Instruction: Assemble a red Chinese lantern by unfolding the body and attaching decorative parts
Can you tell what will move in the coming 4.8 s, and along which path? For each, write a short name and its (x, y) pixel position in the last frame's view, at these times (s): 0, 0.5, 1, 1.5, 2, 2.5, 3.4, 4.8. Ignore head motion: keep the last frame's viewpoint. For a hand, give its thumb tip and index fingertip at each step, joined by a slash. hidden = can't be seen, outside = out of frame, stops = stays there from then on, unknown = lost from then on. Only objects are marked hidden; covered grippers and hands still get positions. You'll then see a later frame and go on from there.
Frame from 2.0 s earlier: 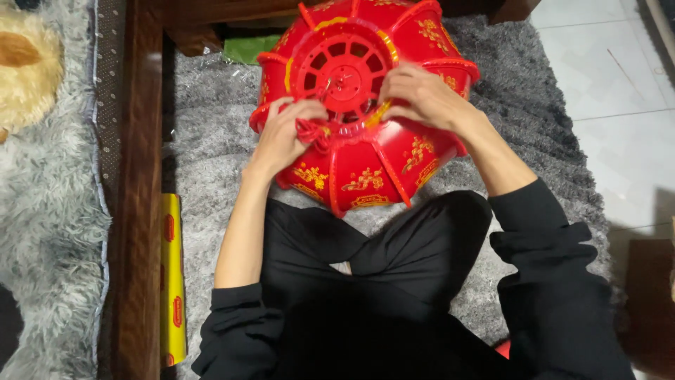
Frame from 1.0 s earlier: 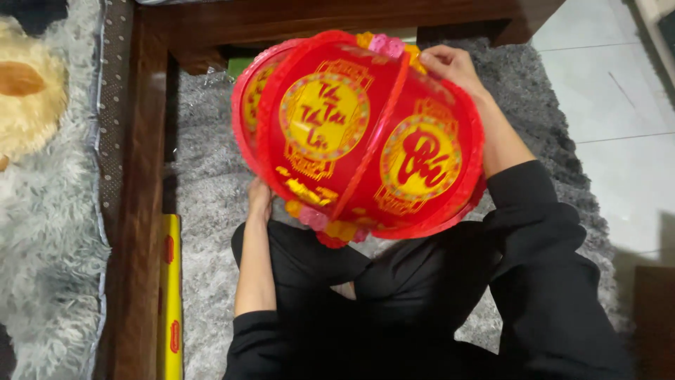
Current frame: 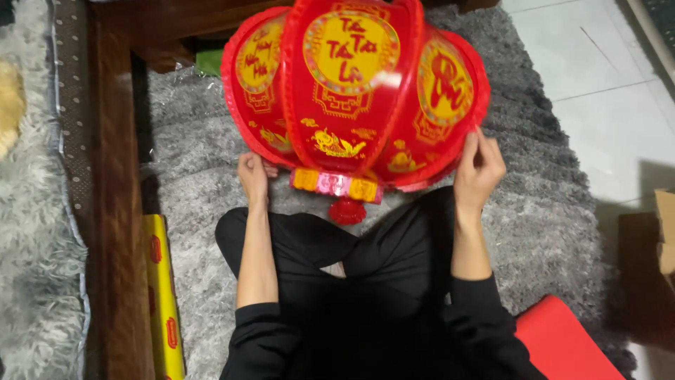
red Chinese lantern: (354, 97) (325, 87) (321, 92) (320, 93) (323, 88) (332, 89) (329, 87) (301, 82)
left hand: (255, 154)/(259, 154) (264, 145)/(256, 133) (304, 116)/(288, 89) (300, 113)/(287, 95) (309, 125)/(296, 99) (319, 137)/(300, 103) (321, 143)/(296, 111) (280, 128)/(270, 119)
right hand: (471, 134)/(470, 126) (416, 99)/(436, 76) (397, 89)/(412, 61) (394, 89)/(409, 60) (394, 87)/(410, 58) (385, 135)/(405, 109) (384, 120)/(401, 98) (361, 109)/(367, 92)

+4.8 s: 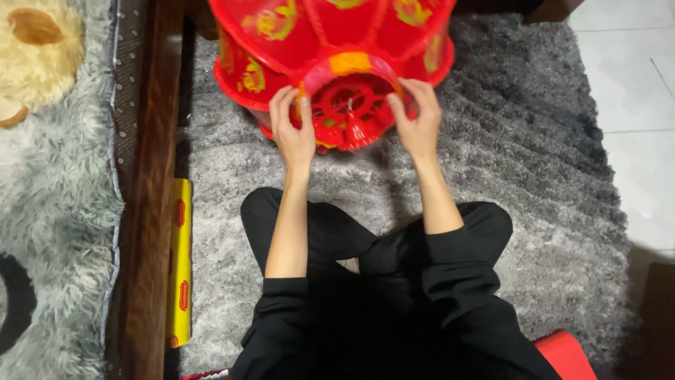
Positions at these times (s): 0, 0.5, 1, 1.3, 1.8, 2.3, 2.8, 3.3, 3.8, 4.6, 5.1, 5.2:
red Chinese lantern: (335, 58) (323, 48) (339, 72) (338, 80) (333, 86) (337, 79) (338, 70) (337, 83) (335, 78) (336, 66) stops
clear plastic bag of red parts: hidden hidden hidden hidden hidden hidden hidden outside outside (426, 67) (406, 94) (404, 110)
left hand: (307, 99)/(299, 89) (296, 100)/(281, 82) (306, 88)/(291, 69) (308, 92)/(293, 71) (337, 102)/(330, 76) (338, 94)/(345, 82) (348, 102)/(355, 74) (349, 118)/(354, 84) (375, 93)/(382, 53) (413, 65)/(416, 60) (397, 93)/(381, 75) (395, 115)/(385, 98)
right hand: (388, 94)/(397, 79) (376, 87)/(386, 78) (389, 83)/(398, 77) (336, 129)/(363, 81) (372, 113)/(375, 94) (376, 107)/(378, 111) outside outside outside (425, 107)/(411, 98) (439, 119)/(438, 106) (429, 132)/(435, 113)

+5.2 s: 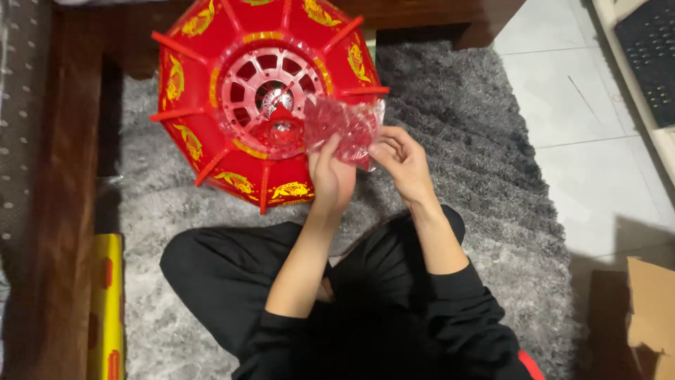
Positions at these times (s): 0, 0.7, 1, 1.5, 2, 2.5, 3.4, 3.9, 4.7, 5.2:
clear plastic bag of red parts: (344, 129) (312, 187) (337, 196) (358, 184) (355, 187) (346, 189) (335, 210) (302, 171) (324, 182) (323, 189)
left hand: (335, 134)/(323, 117) (319, 192)/(296, 156) (343, 202)/(332, 198) (354, 190)/(354, 188) (342, 187)/(343, 191) (347, 192)/(345, 195) (339, 211)/(338, 216) (312, 180)/(310, 183) (312, 165)/(319, 168) (314, 172)/(320, 178)
right hand: (370, 151)/(375, 131) (360, 179)/(357, 174) (352, 192)/(354, 185) (358, 199)/(359, 193) (369, 177)/(372, 175) (355, 195)/(350, 186) (350, 216)/(352, 204) (322, 186)/(328, 183) (330, 180)/(335, 172) (330, 179)/(330, 176)

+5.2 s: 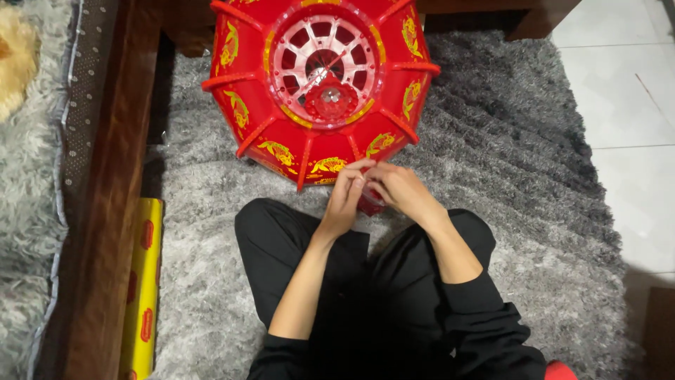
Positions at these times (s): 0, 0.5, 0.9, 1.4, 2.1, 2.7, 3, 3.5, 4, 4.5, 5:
red Chinese lantern: (321, 74) (321, 74) (321, 74) (321, 74) (321, 74) (321, 74) (321, 74) (329, 89) (332, 62) (330, 73) (337, 75)
clear plastic bag of red parts: (370, 198) (365, 205) (379, 198) (434, 176) (448, 172) stops
small red plastic hook: hidden (367, 185) (395, 157) (461, 133) (436, 136) (402, 141) (383, 144) hidden hidden hidden hidden
left hand: (358, 179)/(364, 185) (347, 187)/(354, 188) (368, 183)/(371, 185) (429, 158)/(432, 159) (424, 146)/(428, 131) (395, 159)/(396, 150) (373, 144)/(375, 130) (300, 42)/(293, 29) (303, 103)/(301, 91) (317, 135)/(318, 125) (321, 150)/(330, 143)
right hand: (371, 185)/(372, 182) (379, 183)/(375, 176) (396, 150)/(391, 143) (457, 135)/(460, 129) (442, 147)/(438, 138) (369, 171)/(375, 153) (387, 143)/(369, 128) (381, 53)/(394, 48) (391, 102)/(398, 87) (381, 133)/(397, 116) (360, 148)/(365, 139)

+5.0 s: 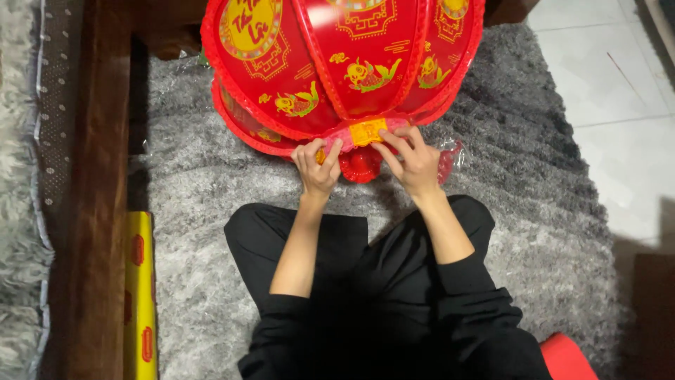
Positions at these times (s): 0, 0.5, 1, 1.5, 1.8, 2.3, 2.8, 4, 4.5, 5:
red Chinese lantern: (343, 69) (354, 76) (357, 76) (365, 60) (366, 62) (357, 53) (363, 66) (362, 90) (362, 100) (354, 109)
left hand: (332, 147)/(343, 140) (355, 156)/(357, 149) (360, 158)/(361, 157) (363, 158)/(368, 150) (375, 157)/(373, 146) (381, 152)/(373, 141) (378, 153)/(373, 141) (381, 159)/(368, 151) (372, 159)/(365, 150) (378, 156)/(368, 150)
right hand: (377, 142)/(382, 133) (386, 154)/(392, 145) (386, 157)/(399, 152) (400, 153)/(393, 156) (397, 150)/(395, 167) (388, 150)/(391, 157) (395, 154)/(388, 154) (386, 161)/(389, 153) (385, 160)/(388, 148) (386, 155)/(391, 145)

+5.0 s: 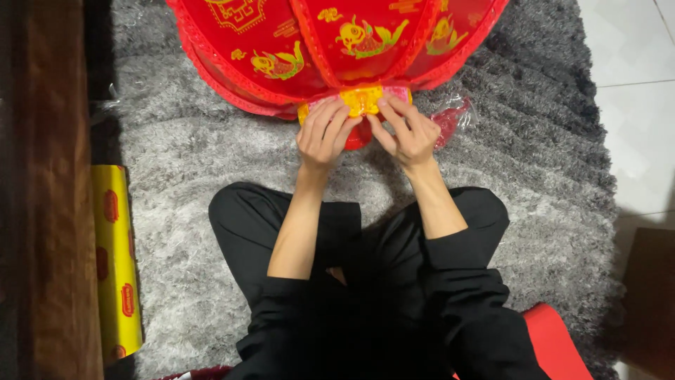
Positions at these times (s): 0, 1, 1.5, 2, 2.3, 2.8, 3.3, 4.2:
red Chinese lantern: (337, 47) (332, 42) (334, 34) (333, 28) (334, 28) (334, 31) (332, 36) (338, 38)
small red plastic hook: hidden hidden hidden hidden hidden hidden (381, 137) (376, 124)
left hand: (361, 113)/(349, 104) (353, 101)/(347, 83) (357, 107)/(354, 81) (365, 109)/(364, 77) (367, 111)/(366, 79) (346, 108)/(343, 98) (347, 103)/(346, 95) (371, 126)/(368, 123)
right hand: (372, 112)/(379, 99) (370, 103)/(373, 89) (368, 106)/(374, 92) (369, 102)/(374, 91) (367, 102)/(374, 92) (375, 110)/(384, 96) (391, 120)/(395, 100) (386, 117)/(377, 108)

